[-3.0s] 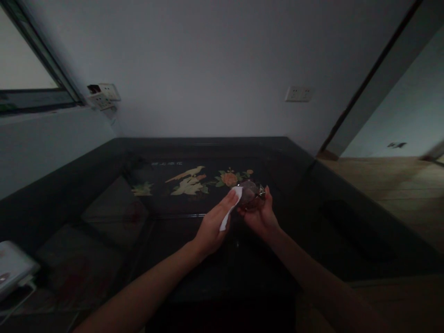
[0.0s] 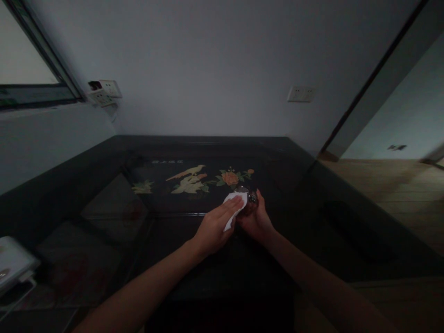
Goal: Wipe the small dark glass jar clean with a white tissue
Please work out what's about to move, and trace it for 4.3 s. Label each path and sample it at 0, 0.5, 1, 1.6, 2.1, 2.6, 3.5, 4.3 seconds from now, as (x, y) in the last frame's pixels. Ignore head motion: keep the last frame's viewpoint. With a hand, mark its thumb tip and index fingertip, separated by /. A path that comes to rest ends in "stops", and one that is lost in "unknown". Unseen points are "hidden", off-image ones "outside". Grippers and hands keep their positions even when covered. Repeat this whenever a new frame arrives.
small dark glass jar: (248, 200) (242, 204) (245, 210) (251, 199) (241, 217) (244, 212) (235, 219) (244, 202)
white tissue: (235, 206) (230, 199) (235, 204) (236, 205) (235, 203) (235, 203) (232, 202) (224, 203)
left hand: (233, 220)/(246, 202) (230, 209)/(237, 190) (235, 222)/(247, 199) (236, 221)/(243, 198) (236, 217)/(248, 200) (236, 219)/(246, 197) (230, 209)/(239, 196) (227, 206)/(232, 194)
right hand: (253, 191)/(239, 194) (249, 192)/(234, 199) (245, 193)/(233, 197) (257, 188)/(242, 192) (237, 201)/(228, 201) (244, 196)/(230, 199) (234, 202)/(223, 208) (256, 192)/(240, 195)

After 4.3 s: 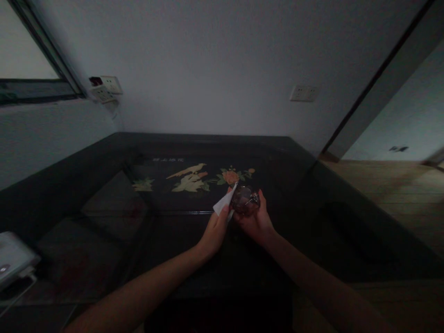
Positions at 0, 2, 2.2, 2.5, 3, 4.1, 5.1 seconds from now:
small dark glass jar: (246, 201) (238, 214) (237, 211) (245, 208) (233, 209) (272, 190) (270, 191)
white tissue: (225, 202) (230, 202) (222, 198) (236, 202) (223, 214) (235, 221) (238, 218)
left hand: (228, 205)/(233, 193) (234, 213)/(238, 190) (226, 202)/(236, 194) (238, 219)/(242, 195) (220, 198)/(230, 199) (232, 206)/(232, 204) (230, 210)/(231, 197)
right hand: (257, 191)/(241, 194) (239, 199)/(224, 204) (244, 196)/(227, 207) (248, 192)/(230, 199) (244, 200)/(230, 199) (264, 195)/(273, 177) (262, 197)/(269, 180)

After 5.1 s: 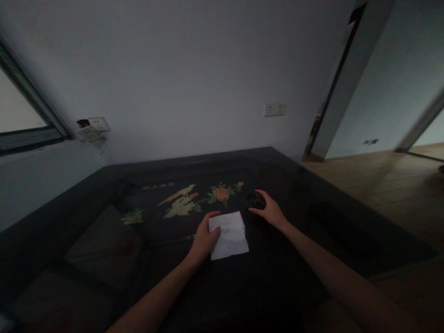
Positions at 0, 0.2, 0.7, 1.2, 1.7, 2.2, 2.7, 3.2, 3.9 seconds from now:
white tissue: (228, 235) (233, 238) (266, 250) (274, 239) (274, 242) (269, 240) (263, 237) stops
left hand: (220, 228)/(220, 215) (222, 233)/(224, 215) (255, 246)/(266, 234) (265, 245)/(270, 231) (270, 255)/(275, 233) (266, 255)/(261, 224) (237, 236)/(242, 231) (219, 231)/(216, 245) (220, 233)/(215, 246)
right hand: (250, 209)/(254, 192) (250, 209)/(254, 193) (252, 205)/(255, 190) (269, 189)/(265, 187) (268, 218)/(261, 212) (272, 239)/(268, 220) (259, 223)/(253, 216) (213, 232)/(216, 253) (212, 235)/(215, 255)

